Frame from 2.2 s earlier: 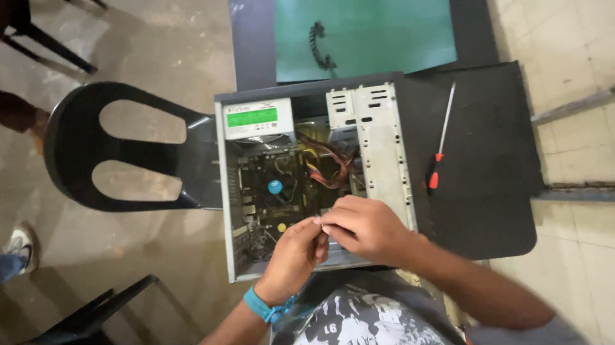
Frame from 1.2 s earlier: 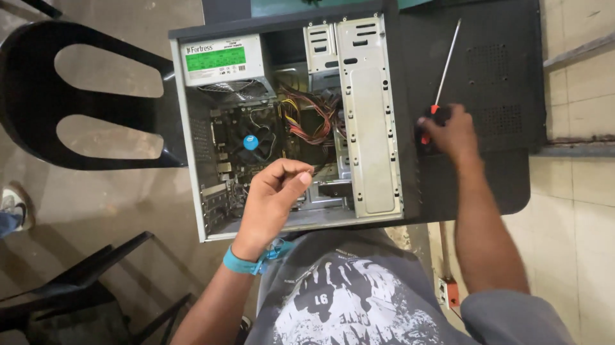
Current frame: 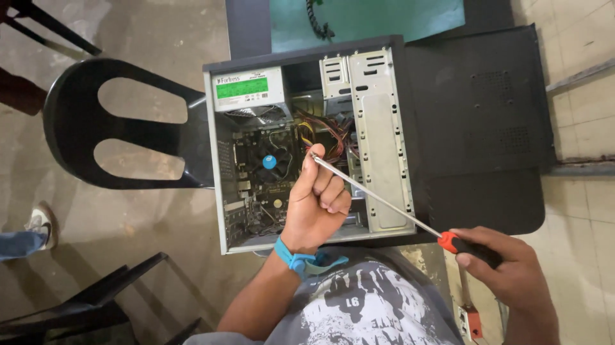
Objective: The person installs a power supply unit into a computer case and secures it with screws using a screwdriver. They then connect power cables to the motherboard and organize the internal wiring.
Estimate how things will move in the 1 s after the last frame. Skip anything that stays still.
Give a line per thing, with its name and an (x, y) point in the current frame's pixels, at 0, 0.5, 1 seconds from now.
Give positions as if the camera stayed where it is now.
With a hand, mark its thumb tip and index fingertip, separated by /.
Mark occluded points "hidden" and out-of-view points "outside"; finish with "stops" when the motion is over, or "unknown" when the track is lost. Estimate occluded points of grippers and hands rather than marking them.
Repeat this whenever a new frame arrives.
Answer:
long screwdriver with red and black handle: (418, 222) (404, 224) (482, 199)
small metal screw: (313, 155) (306, 151) (343, 162)
left hand: (311, 160)/(318, 152) (305, 157)/(309, 148) (337, 164)/(346, 160)
right hand: (460, 256)/(455, 234) (445, 258)/(437, 237) (610, 231)/(606, 214)

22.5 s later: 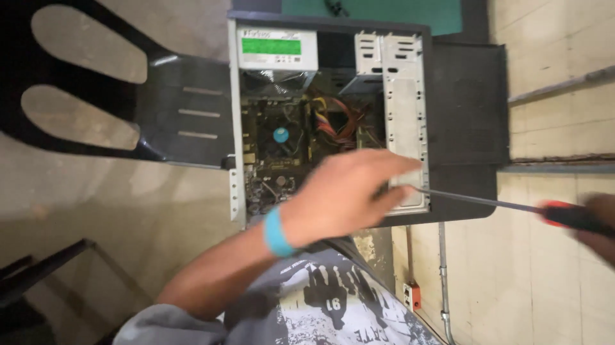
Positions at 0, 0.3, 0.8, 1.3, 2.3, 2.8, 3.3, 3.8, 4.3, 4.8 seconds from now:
long screwdriver with red and black handle: (519, 207) (546, 85) (450, 106) (439, 102) hidden hidden hidden hidden hidden hidden
bundle of multicolored power cables: (336, 120) (336, 120) (336, 120) (336, 120) (324, 119) (335, 116) (327, 116) stops
left hand: (411, 194)/(421, 165) (255, 135)/(256, 126) (247, 160)/(234, 143) (244, 154)/(234, 140) (245, 154)/(233, 140) (244, 154)/(233, 138) (239, 152)/(230, 137) stops
right hand: (555, 219)/(562, 209) (541, 152)/(545, 149) (445, 130)/(456, 131) (440, 125)/(446, 126) (313, 126)/(321, 118) (340, 96)/(338, 101) (318, 136)/(326, 139) (324, 124)/(327, 132) (324, 123)/(329, 136) (321, 124)/(332, 133)

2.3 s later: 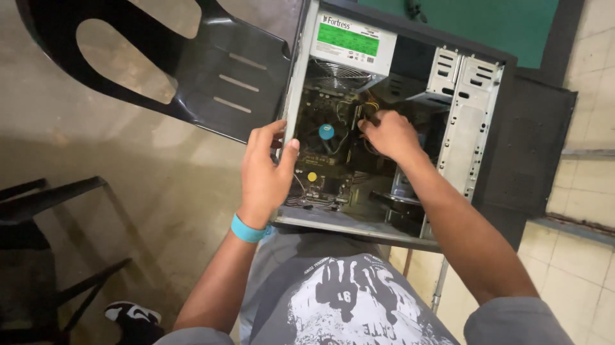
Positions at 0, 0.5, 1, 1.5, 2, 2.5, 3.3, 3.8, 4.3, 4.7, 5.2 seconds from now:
bundle of multicolored power cables: (377, 125) (389, 124) (379, 122) (380, 116) (379, 118) (380, 117) (383, 124) (377, 123) (387, 128) (390, 124) (389, 120)
left hand: (294, 142)/(284, 125) (293, 142)/(285, 123) (289, 139)/(283, 122) (290, 139)/(283, 121) (290, 136)/(284, 119) (289, 137)/(285, 120) (293, 146)/(285, 128) (294, 147)/(283, 129) (297, 132)/(290, 114) (355, 120)/(351, 116) (361, 105)/(361, 102)
right hand: (362, 128)/(371, 122) (399, 104)/(394, 108) (363, 139)/(368, 143) (372, 128)/(371, 137) (372, 127)/(372, 141) (368, 127)/(374, 138) (376, 119)/(394, 107) (375, 111)/(375, 104) (380, 103)/(381, 96) (387, 106)/(380, 100) (409, 111)/(399, 95)

